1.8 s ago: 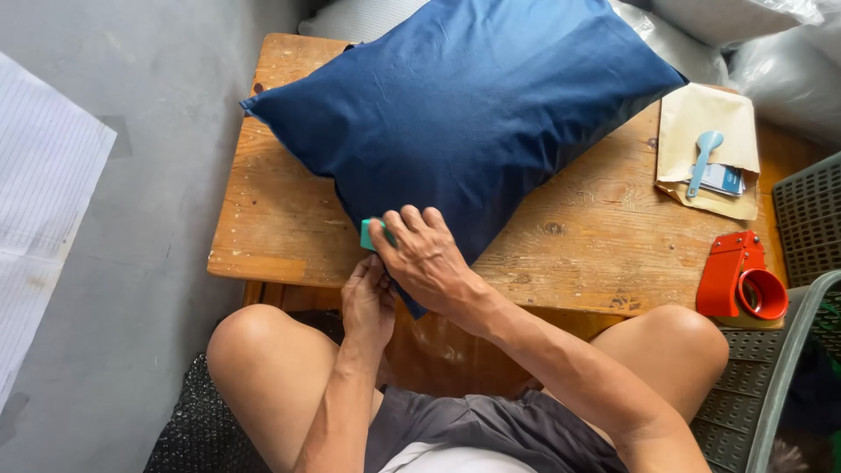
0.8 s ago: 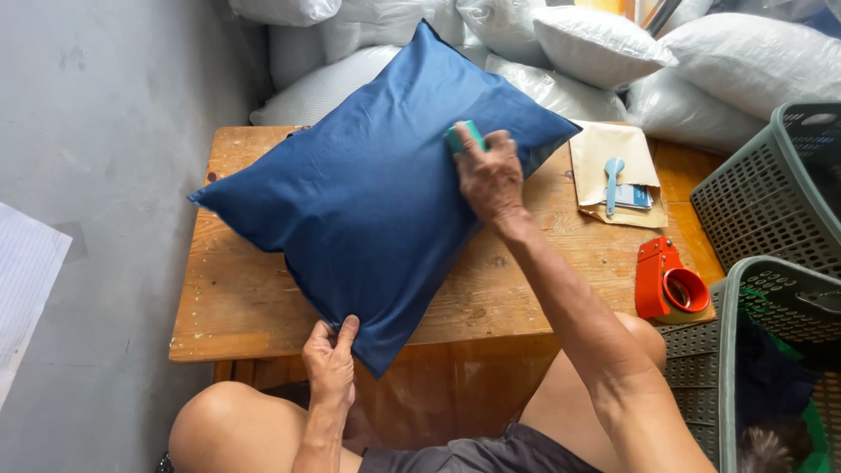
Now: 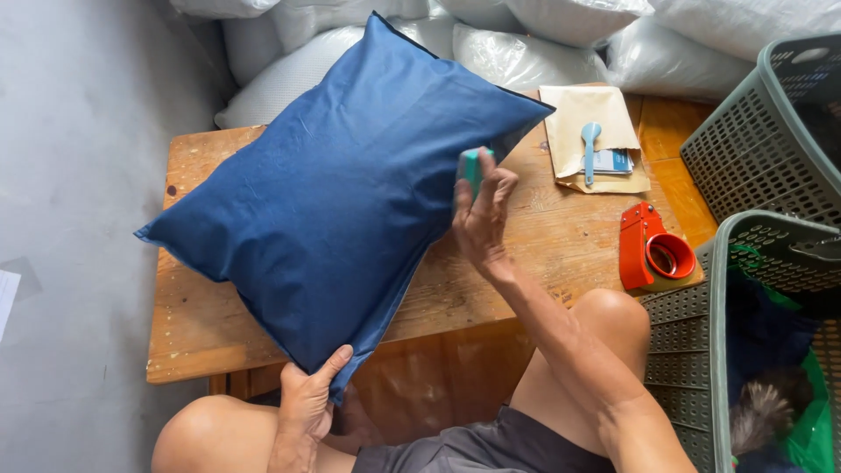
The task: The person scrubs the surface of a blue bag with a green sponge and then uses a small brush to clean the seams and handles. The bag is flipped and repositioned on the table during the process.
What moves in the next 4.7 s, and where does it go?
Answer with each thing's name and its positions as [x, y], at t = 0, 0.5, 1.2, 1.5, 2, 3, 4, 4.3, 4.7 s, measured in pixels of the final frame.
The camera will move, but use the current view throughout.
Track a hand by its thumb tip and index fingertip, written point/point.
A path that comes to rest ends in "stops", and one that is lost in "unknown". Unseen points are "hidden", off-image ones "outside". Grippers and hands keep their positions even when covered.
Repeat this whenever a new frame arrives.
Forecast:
green block scrubber: [473, 171] [482, 174] [475, 158] [472, 161] [472, 165] [475, 168] [411, 186] [413, 145] [393, 160]
left hand: [349, 347]/[338, 339] [338, 349]/[329, 347] [345, 349]/[315, 337] [330, 313]/[286, 315] [391, 253]/[379, 249] [443, 359]/[439, 345] [404, 317]/[313, 216] [368, 300]/[284, 207] [370, 304]/[289, 209]
right hand: [464, 178]/[486, 150] [469, 182]/[488, 155] [462, 171]/[471, 139] [462, 174]/[477, 143] [460, 177]/[475, 145] [463, 181]/[481, 150] [404, 211]/[417, 176] [413, 164]/[397, 142] [398, 181]/[378, 157]

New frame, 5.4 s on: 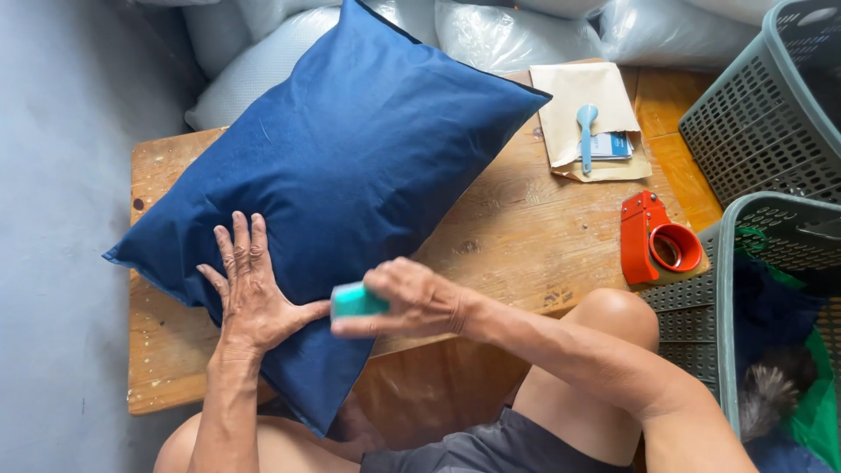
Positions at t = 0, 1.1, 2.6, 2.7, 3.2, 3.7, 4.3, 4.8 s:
green block scrubber: [360, 302] [491, 165] [369, 188] [300, 237] [521, 121] [507, 148] [426, 236] [413, 244]
left hand: [340, 306]/[253, 217] [344, 331]/[340, 335] [344, 303]/[246, 266] [330, 287]/[164, 229] [349, 295]/[248, 216] [338, 291]/[241, 216] [361, 292]/[368, 300] [365, 299]/[368, 310]
right hand: [363, 299]/[334, 326] [480, 182]/[504, 144] [370, 217]/[365, 179] [298, 283]/[286, 235] [516, 125]/[538, 102] [492, 157]/[514, 122] [429, 238]/[413, 230] [414, 250]/[397, 242]

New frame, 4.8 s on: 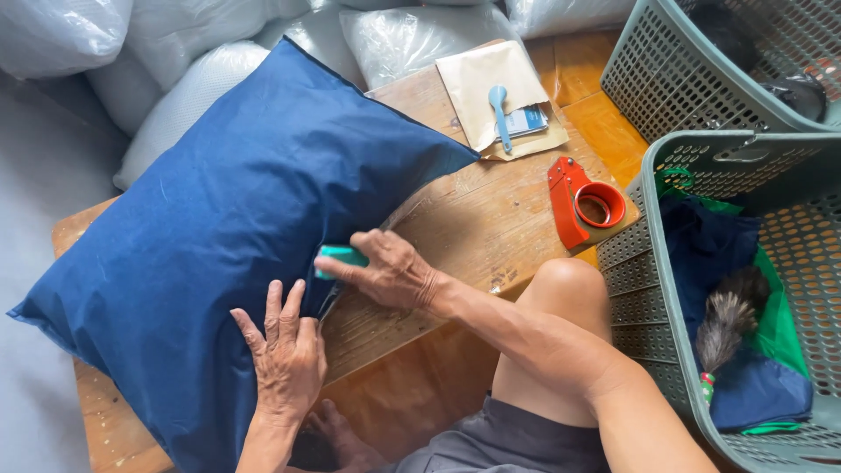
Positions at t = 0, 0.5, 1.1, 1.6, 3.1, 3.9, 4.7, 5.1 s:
green block scrubber: [342, 260] [360, 186] [388, 152] [449, 133] [330, 140] [334, 99] [336, 75] [239, 229]
left hand: [309, 324]/[315, 334] [312, 298]/[268, 290] [305, 307]/[228, 255] [300, 310]/[223, 256] [299, 308]/[161, 280] [307, 311]/[167, 292] stops
right hand: [346, 265]/[322, 262] [358, 211]/[366, 168] [381, 167]/[396, 126] [439, 145]/[463, 109] [335, 162]/[330, 124] [327, 118]/[334, 80] [328, 85]/[336, 54] [256, 243]/[214, 229]

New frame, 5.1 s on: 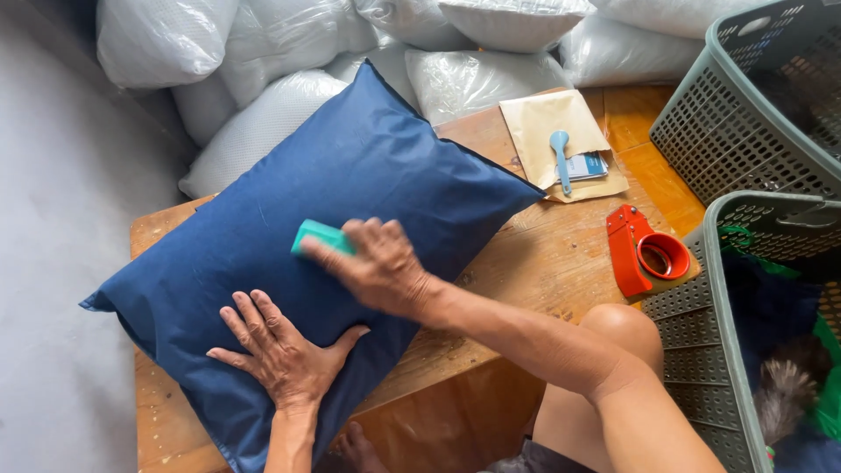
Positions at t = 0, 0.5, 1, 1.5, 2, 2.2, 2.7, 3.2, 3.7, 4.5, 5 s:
stuffed blue fabric bag: [309, 256] [309, 256] [309, 256] [300, 246] [296, 244] [311, 245] [310, 243] [302, 249] [285, 246] [277, 270] [280, 272]
green block scrubber: [325, 242] [365, 260] [502, 169] [425, 262] [444, 235] [419, 277] [541, 169] [493, 197] [478, 322] [425, 292] [422, 405]
left hand: [367, 328]/[253, 294] [361, 328]/[250, 291] [361, 326]/[249, 291] [397, 335]/[384, 326] [378, 348]/[384, 342] [373, 337]/[377, 334] [349, 348]/[351, 344] [352, 352]/[352, 348] [239, 362]/[214, 345] [389, 366]/[397, 377] [375, 392]/[387, 394]
right hand: [337, 256]/[304, 240] [370, 276]/[346, 260] [492, 180]/[522, 153] [423, 277]/[432, 240] [435, 251]/[461, 206] [424, 290]/[407, 275] [535, 176]/[564, 152] [482, 206]/[503, 174] [474, 323]/[454, 292] [429, 309]/[427, 269] [435, 414]/[411, 391]

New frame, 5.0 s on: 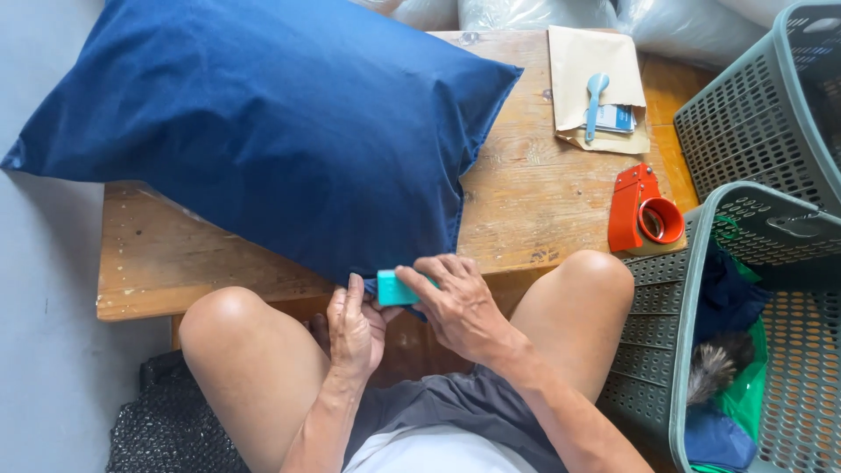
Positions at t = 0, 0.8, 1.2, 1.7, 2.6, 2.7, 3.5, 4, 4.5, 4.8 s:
stuffed blue fabric bag: [282, 125] [286, 125] [285, 119] [289, 112] [293, 127] [293, 121] [316, 118] [321, 121] [331, 109] [331, 109]
green block scrubber: [402, 288] [457, 320] [392, 215] [409, 321] [473, 242] [481, 232] [401, 171] [604, 88] [568, 87] [569, 101]
left hand: [353, 274]/[365, 279] [363, 267]/[392, 281] [370, 265]/[407, 252] [371, 270]/[421, 299] [397, 236]/[418, 248] [322, 225]/[335, 236] [420, 208]/[418, 211] [405, 206]/[408, 207] stops
right hand: [412, 300]/[396, 272] [457, 338]/[452, 295] [404, 233]/[394, 194] [414, 343]/[415, 297] [464, 257]/[490, 219] [472, 244]/[496, 211] [407, 191]/[390, 161] [589, 93]/[618, 93] [558, 77]/[578, 90] [596, 105]/[588, 98]

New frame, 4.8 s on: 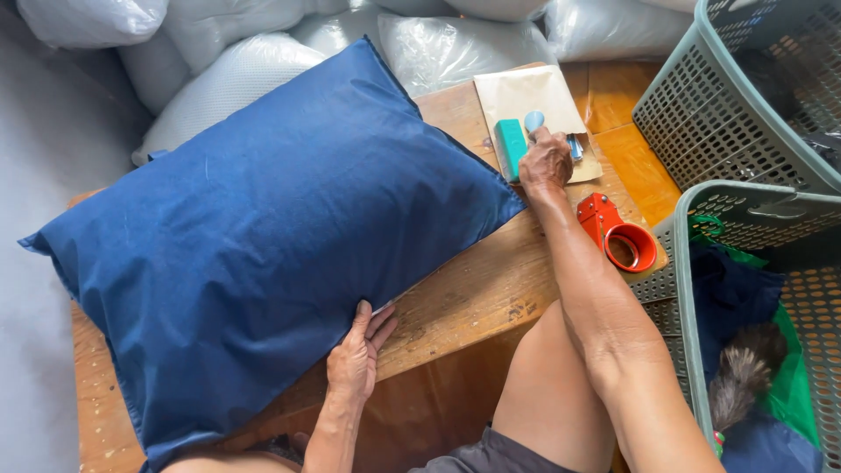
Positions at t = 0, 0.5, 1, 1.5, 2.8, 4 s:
stuffed blue fabric bag: [269, 236] [283, 242] [264, 219] [248, 227] [243, 256] [262, 258]
small light blue brush: [537, 134] [527, 112] [448, 202] [370, 331] [386, 386] [404, 369]
left hand: [368, 303]/[373, 294] [368, 298]/[383, 311] [310, 299]/[308, 306] [291, 340]/[275, 344] [320, 406]/[330, 423] [330, 410]/[328, 403]
right hand: [541, 144]/[532, 137] [526, 125]/[531, 111] [453, 213]/[457, 228] [355, 347]/[368, 362] [376, 399]/[393, 365] [405, 374]/[396, 359]

